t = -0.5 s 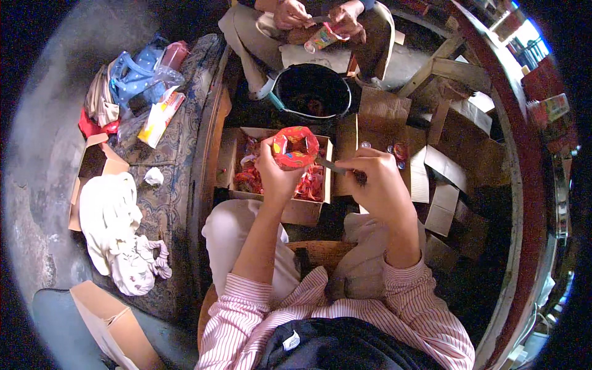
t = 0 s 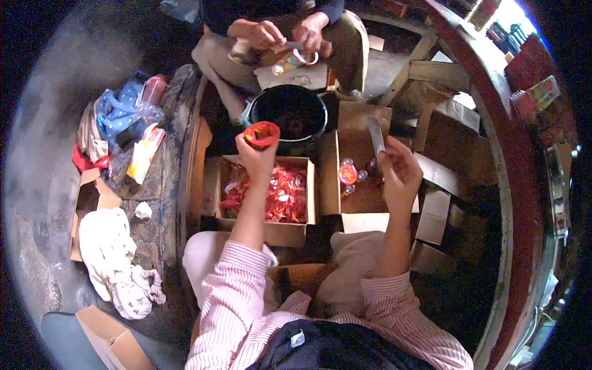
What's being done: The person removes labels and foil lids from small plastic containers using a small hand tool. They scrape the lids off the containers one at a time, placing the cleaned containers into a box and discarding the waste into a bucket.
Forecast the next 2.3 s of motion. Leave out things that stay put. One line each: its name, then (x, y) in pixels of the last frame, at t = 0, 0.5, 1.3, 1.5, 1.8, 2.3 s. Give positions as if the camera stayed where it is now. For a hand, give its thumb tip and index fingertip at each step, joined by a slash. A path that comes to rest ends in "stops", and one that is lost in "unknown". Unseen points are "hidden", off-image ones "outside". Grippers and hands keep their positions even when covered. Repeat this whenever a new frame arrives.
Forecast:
small plastic cup with cut red foil lid: (262, 136) (280, 119) (283, 125) (274, 131) (282, 129) (279, 126)
small metal knife: (377, 142) (405, 147) (412, 142) (408, 140) stops
left hand: (280, 136)/(254, 130) (279, 122)/(274, 108) (282, 123)/(278, 118) (275, 129)/(274, 125) (279, 127)/(279, 124) (280, 131)/(275, 123)
right hand: (380, 155)/(388, 140) (405, 157)/(412, 147) (410, 155)/(419, 144) stops

